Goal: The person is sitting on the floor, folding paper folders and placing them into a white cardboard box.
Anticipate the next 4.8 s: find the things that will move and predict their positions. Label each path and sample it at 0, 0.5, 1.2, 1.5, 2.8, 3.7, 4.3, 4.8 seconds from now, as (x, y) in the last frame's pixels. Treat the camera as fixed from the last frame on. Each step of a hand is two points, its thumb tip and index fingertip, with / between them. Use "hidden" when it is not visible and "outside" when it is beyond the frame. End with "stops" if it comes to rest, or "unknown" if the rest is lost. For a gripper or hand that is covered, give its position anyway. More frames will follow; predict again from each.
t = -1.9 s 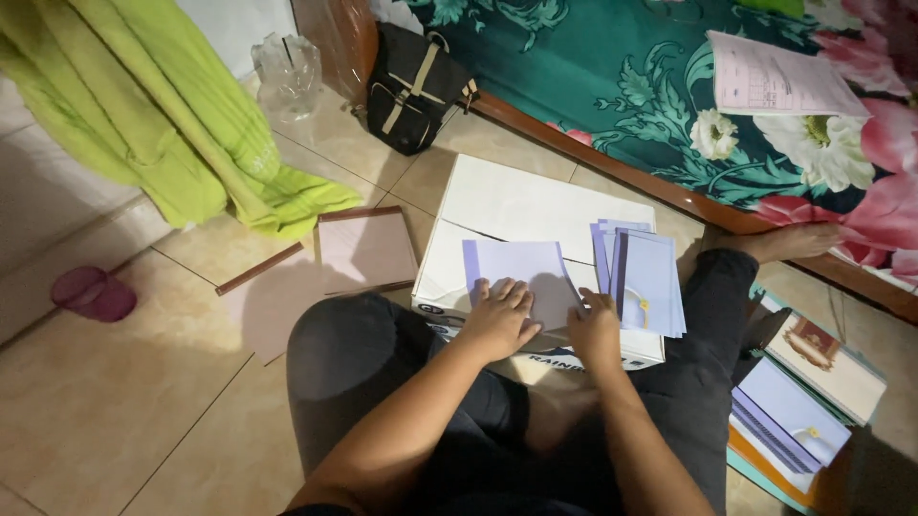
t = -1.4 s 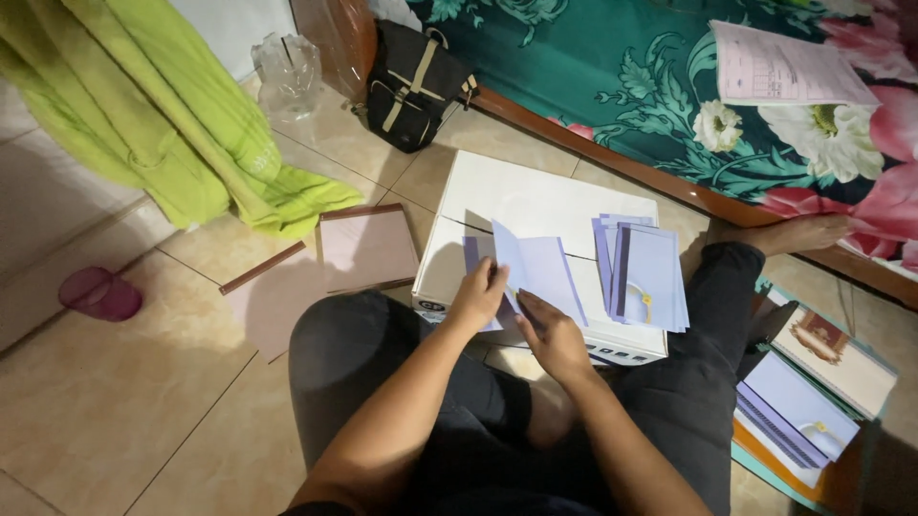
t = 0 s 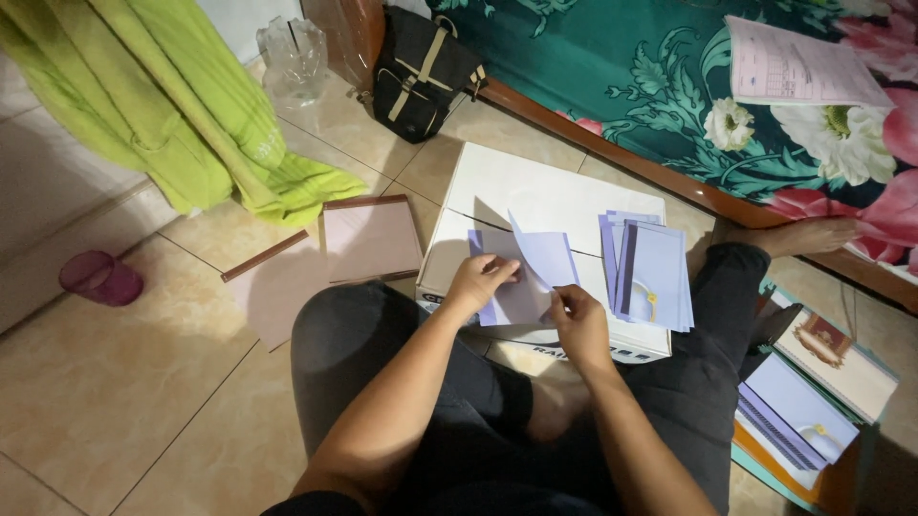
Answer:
lavender paper envelope with purple edge: (528, 268) (519, 268) (519, 267) (503, 268) (495, 267) (659, 273) stops
left hand: (518, 265)/(513, 275) (523, 264)/(511, 278) (524, 267)/(511, 277) (506, 282)/(500, 242) (540, 341)/(536, 320) (675, 331)/(672, 289) (546, 328)/(536, 288) (549, 316)/(541, 293)
right hand: (555, 297)/(547, 297) (538, 304)/(534, 305) (540, 306)/(542, 308) (572, 305)/(590, 271) (581, 333)/(571, 313) (731, 316)/(737, 292) (572, 304)/(587, 301) (590, 292)/(586, 283)

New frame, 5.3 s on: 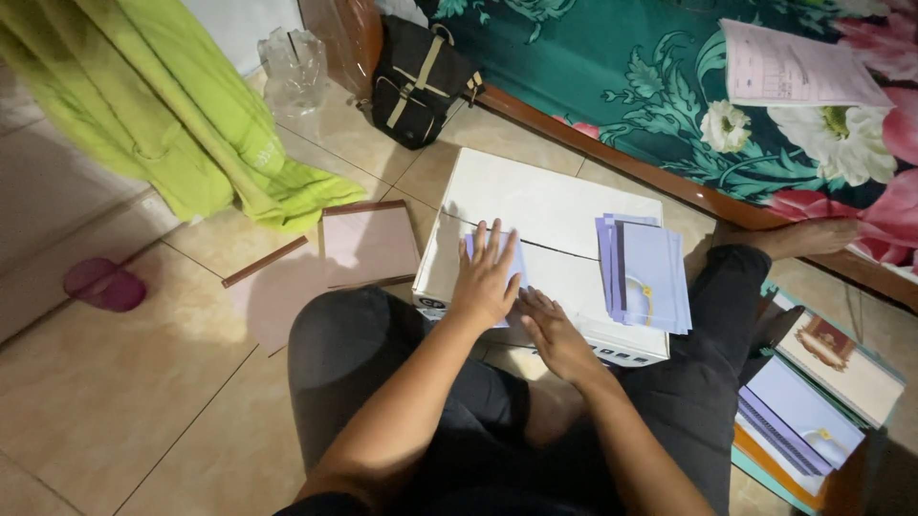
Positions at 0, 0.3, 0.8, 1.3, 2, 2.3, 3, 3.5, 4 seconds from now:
lavender paper envelope with purple edge: (496, 277) (502, 276) (512, 269) (681, 272) (641, 245) (627, 249) (635, 249) stops
left hand: (517, 275)/(515, 231) (516, 289)/(507, 262) (522, 319)/(523, 288) (664, 269)/(682, 256) (604, 250)/(601, 243) (589, 263)/(585, 240) (593, 267)/(586, 246) (595, 268)/(590, 259) (595, 256)/(594, 250)
right hand: (523, 313)/(515, 303) (516, 267)/(512, 246) (616, 326)/(597, 318) (714, 295)/(710, 288) (645, 269)/(641, 262) (630, 274)/(625, 270) (646, 263)/(643, 279) (636, 268)/(629, 278) (644, 264)/(634, 261)

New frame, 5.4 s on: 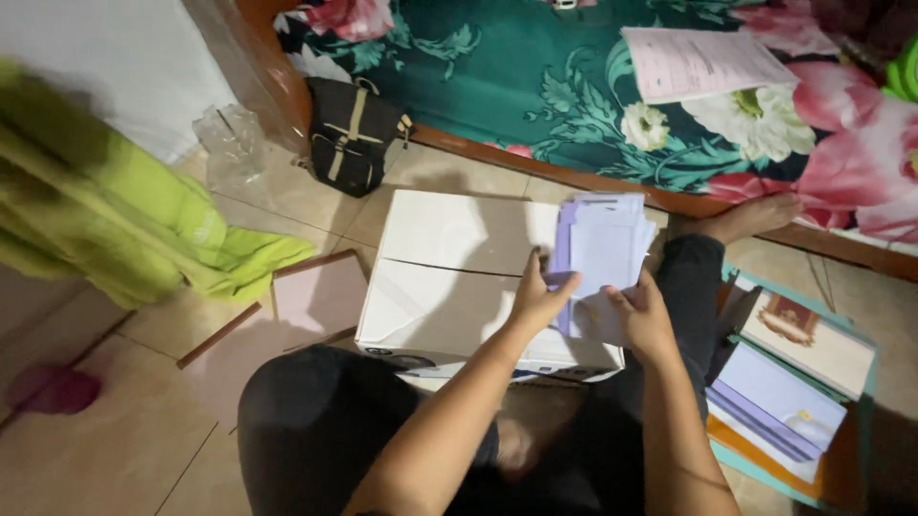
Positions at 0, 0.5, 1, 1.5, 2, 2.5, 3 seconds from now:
stack of lavender envelopes: (601, 264) (500, 301) (508, 298) (488, 291) (500, 289) (541, 340) (789, 390)
left hand: (586, 273)/(542, 249) (481, 308)/(464, 256) (494, 312)/(480, 279) (488, 303)/(475, 290) (469, 287)/(448, 283) (497, 302)/(494, 299) (710, 364)/(709, 360)
right hand: (605, 289)/(618, 267) (521, 306)/(535, 262) (519, 314)/(542, 274) (522, 316)/(525, 301) (535, 302)/(539, 300) (587, 345)/(588, 346) (843, 416)/(844, 408)

